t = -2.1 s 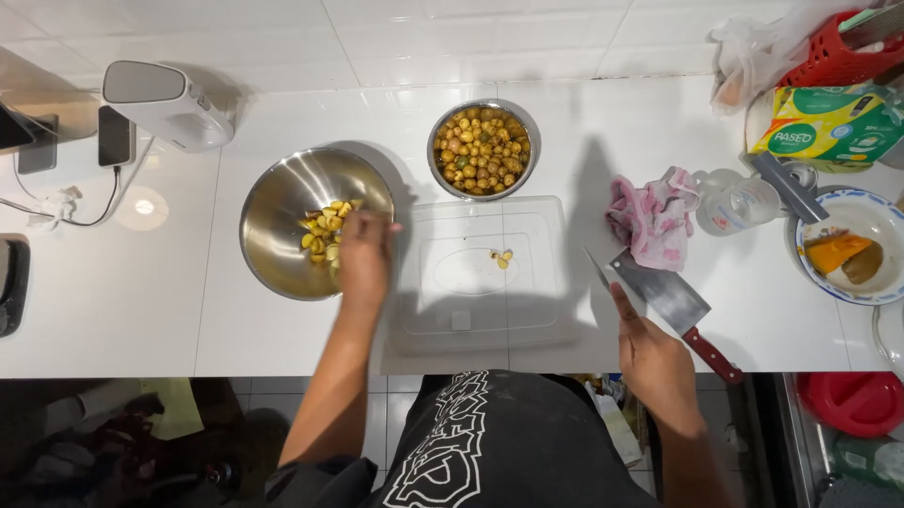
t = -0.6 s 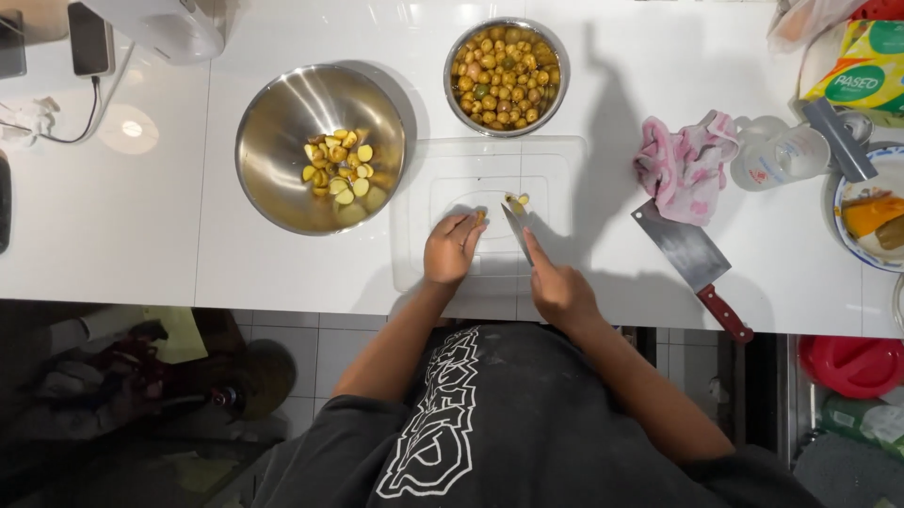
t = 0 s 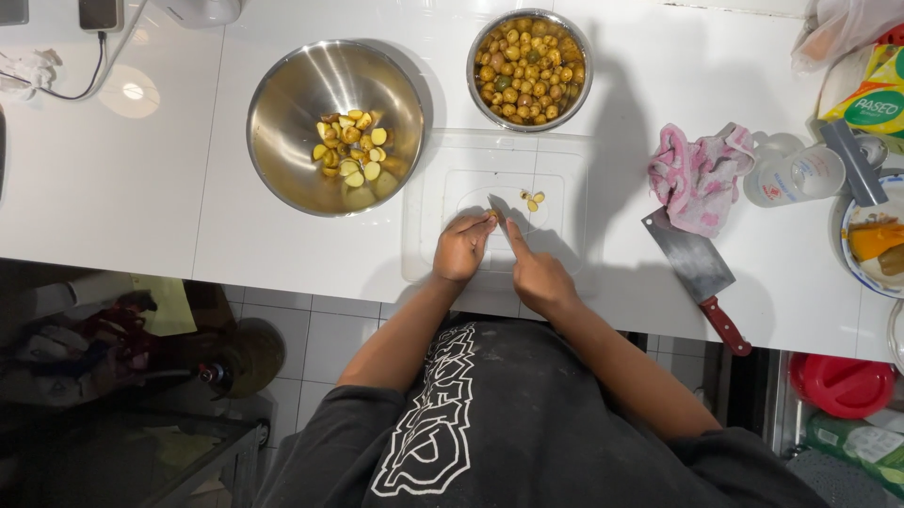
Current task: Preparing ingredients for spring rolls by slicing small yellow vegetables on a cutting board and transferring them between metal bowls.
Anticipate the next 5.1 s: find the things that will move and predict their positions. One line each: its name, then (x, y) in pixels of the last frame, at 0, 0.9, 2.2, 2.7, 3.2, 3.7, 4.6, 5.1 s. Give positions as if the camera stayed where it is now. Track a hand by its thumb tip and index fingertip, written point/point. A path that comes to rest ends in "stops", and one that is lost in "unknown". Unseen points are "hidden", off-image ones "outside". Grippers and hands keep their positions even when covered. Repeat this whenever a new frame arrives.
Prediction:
kitchen knife with wooden handle: (508, 230) (504, 235) (575, 242) (642, 247) (678, 256) (681, 261) (655, 287) (542, 240)
small yellow potato: (493, 214) (492, 215) (511, 196) hidden hidden hidden hidden hidden
small yellow potato: hidden hidden hidden hidden hidden hidden (560, 77) (500, 210)
left hand: (492, 224)/(496, 221) (480, 215)/(479, 215) (511, 215)/(500, 207) (367, 149)/(346, 136) (535, 78)/(548, 52) (537, 74)/(548, 38) (555, 88)/(570, 62) (495, 216)/(503, 200)
right hand: (524, 264)/(509, 223) (520, 269)/(505, 225) (582, 266)/(579, 221) (645, 270)/(657, 227) (672, 281)/(698, 243) (674, 288)/(697, 247) (650, 310)/(673, 271) (554, 266)/(543, 223)

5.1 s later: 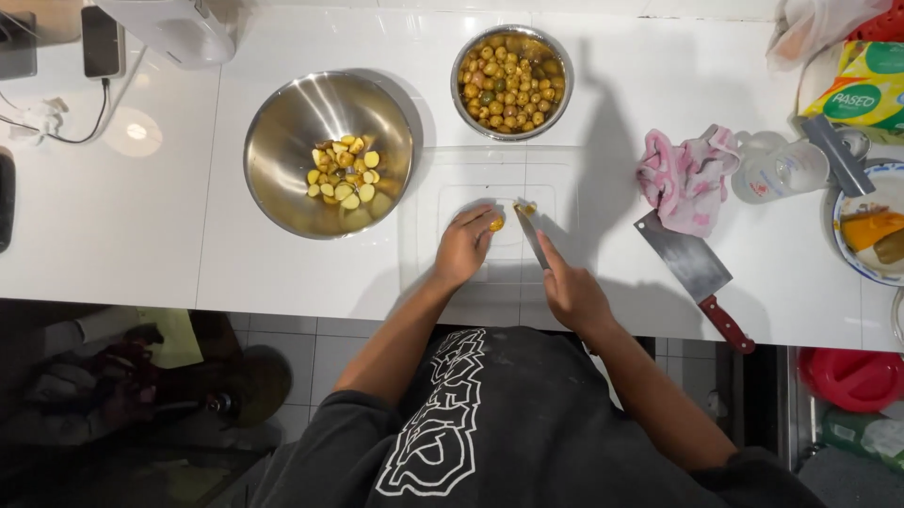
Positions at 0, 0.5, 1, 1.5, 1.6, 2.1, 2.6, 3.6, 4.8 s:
kitchen knife with wooden handle: (538, 250) (517, 243) (504, 235) (533, 233) (533, 232) (577, 250) (624, 244) (654, 297) (511, 245)
small yellow potato: (496, 223) (496, 225) (495, 224) (488, 213) (482, 213) (483, 185) (322, 141) hidden hidden
left hand: (491, 228)/(498, 212) (500, 229)/(496, 223) (496, 228)/(493, 225) (481, 226)/(481, 206) (512, 231)/(492, 194) (490, 198)/(474, 190) (343, 157)/(322, 123) (519, 71)/(525, 53) (497, 233)/(491, 220)
right hand: (551, 275)/(538, 232) (537, 275)/(519, 234) (518, 265)/(503, 224) (539, 253)/(536, 211) (540, 252)/(538, 213) (581, 269)/(588, 226) (623, 265)/(641, 222) (648, 318)/(676, 279) (527, 274)/(510, 232)

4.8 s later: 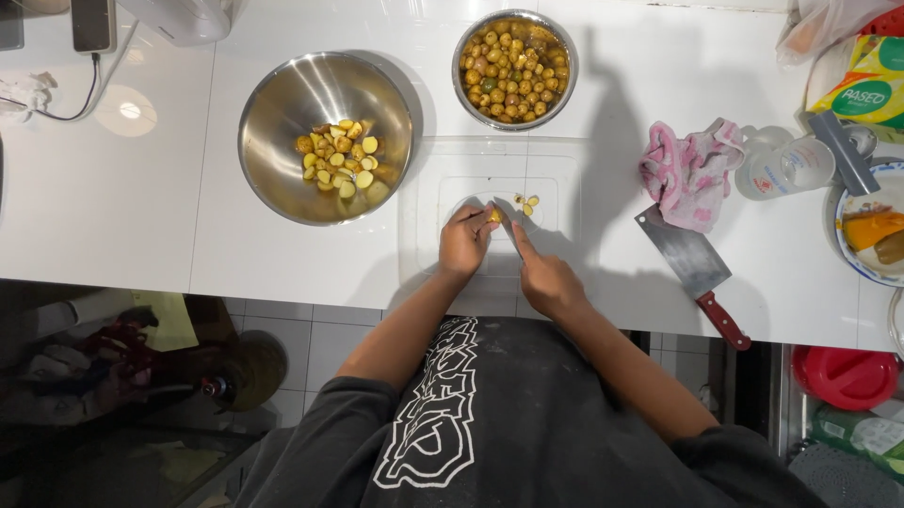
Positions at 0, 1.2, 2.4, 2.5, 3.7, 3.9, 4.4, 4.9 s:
kitchen knife with wooden handle: (516, 236) (521, 236) (521, 225) (521, 231) (498, 238) (498, 241) (534, 222) (573, 224)
left hand: (500, 223)/(495, 210) (497, 231)/(471, 205) (318, 341)/(308, 324) (337, 380)/(323, 389) (481, 225)/(487, 226) (476, 222)/(474, 218) (513, 237)/(502, 216) (512, 226)/(509, 223)
right hand: (531, 265)/(515, 222) (535, 261)/(525, 216) (541, 258)/(525, 216) (539, 260)/(526, 218) (514, 269)/(500, 230) (514, 266)/(501, 227) (548, 249)/(541, 208) (582, 257)/(580, 216)

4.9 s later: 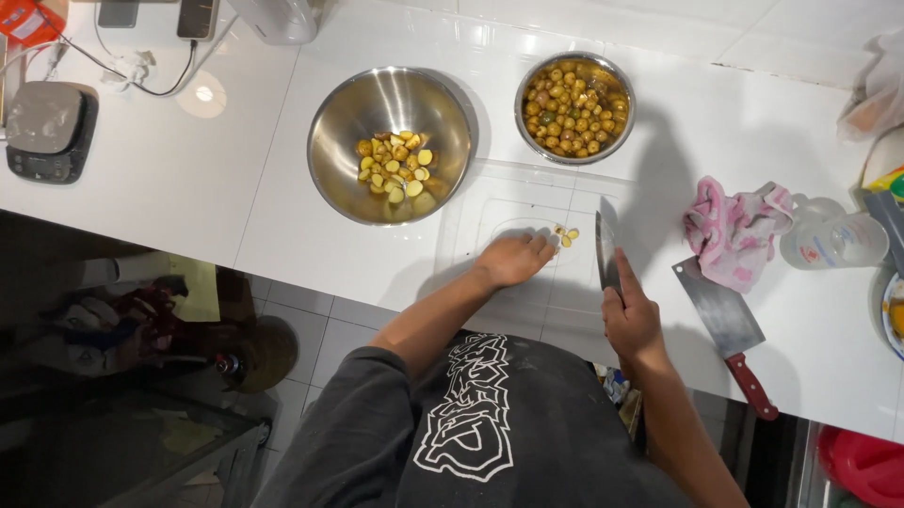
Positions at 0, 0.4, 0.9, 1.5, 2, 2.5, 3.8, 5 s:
kitchen knife with wooden handle: (607, 261) (645, 267) (672, 265) (698, 276) (693, 268) (688, 272) (652, 263) (684, 280)
small yellow potato: (545, 241) (405, 154) hidden hidden hidden hidden hidden hidden
handful of small yellow potatoes: hidden hidden hidden hidden (558, 75) (558, 76) (394, 127) hidden
left hand: (545, 254)/(543, 251) (416, 162)/(402, 162) (545, 107)/(557, 84) (550, 104)/(570, 101) (565, 77)/(575, 73) (551, 65)/(565, 61) (399, 121)/(396, 108) (580, 133)/(578, 98)
right hand: (612, 295)/(615, 255) (649, 294)/(661, 254) (671, 295)/(688, 256) (691, 301)/(719, 266) (685, 295)/(712, 256) (680, 301)/(706, 258) (650, 297)/(670, 250) (679, 311)/(703, 271)

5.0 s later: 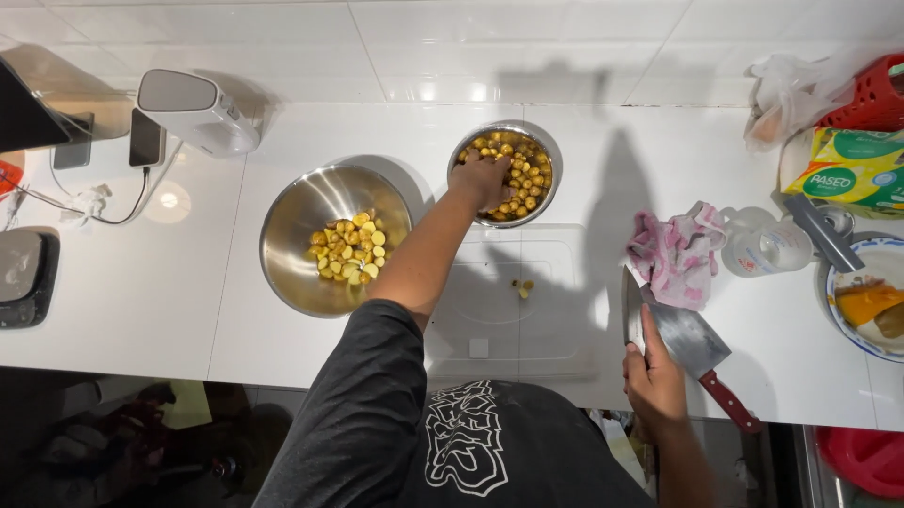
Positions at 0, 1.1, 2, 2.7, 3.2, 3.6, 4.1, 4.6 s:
kitchen knife with wooden handle: (633, 317) (621, 303) (620, 310) (537, 318) (509, 322) (504, 318) (516, 317) (517, 319)
left hand: (515, 191)/(508, 159) (485, 187)/(497, 174) (494, 198)/(512, 196) (489, 302)/(485, 288) (490, 303)/(488, 299) (488, 303)/(486, 301) (483, 301)/(480, 283) (477, 274)/(511, 274)
right hand: (634, 350)/(649, 305) (624, 334)/(632, 289) (623, 344)/(631, 296) (552, 344)/(542, 305) (532, 349)/(510, 316) (523, 345)/(499, 309) (529, 336)/(516, 299) (531, 342)/(519, 303)

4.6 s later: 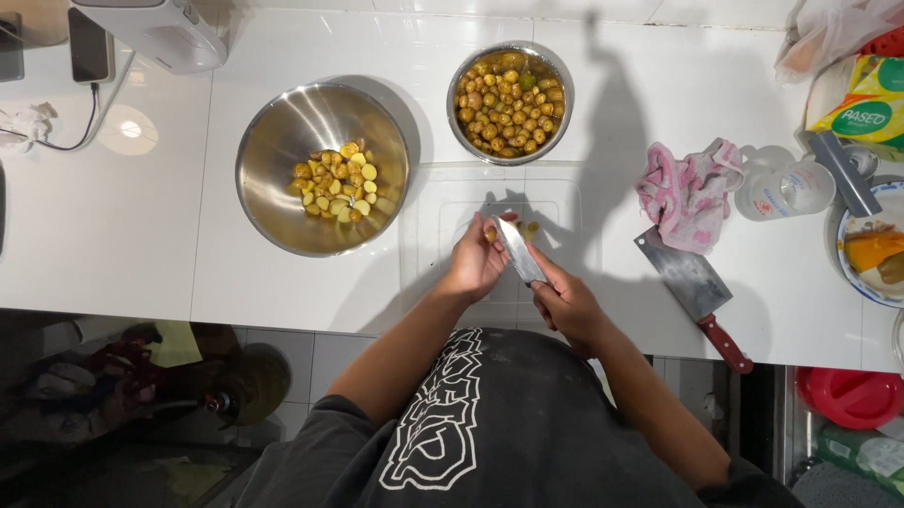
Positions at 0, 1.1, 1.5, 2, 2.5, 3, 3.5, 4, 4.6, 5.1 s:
kitchen knife with wooden handle: (524, 261) (624, 239) (629, 242) (605, 244) (517, 257) (509, 258) (504, 259) (513, 264) (575, 258) (575, 254)
small yellow potato: hidden hidden hidden (494, 195) (485, 233) (483, 234) (486, 236) (483, 238) (513, 234) (463, 207)
left hand: (480, 213)/(517, 215) (484, 126)/(487, 127) (490, 138)/(489, 129) (495, 199)/(490, 189) (490, 240)/(487, 234) (491, 241)/(487, 240) (488, 241)/(483, 241) (488, 243)/(478, 224) (511, 237)/(508, 234) (464, 218)/(462, 211)
right hand: (539, 285)/(526, 245) (630, 272)/(636, 226) (634, 277)/(642, 233) (611, 276)/(616, 234) (541, 284)/(521, 251) (539, 291)/(516, 254) (530, 294)/(504, 255) (542, 295)/(519, 260) (593, 292)/(580, 248) (592, 291)/(579, 246)

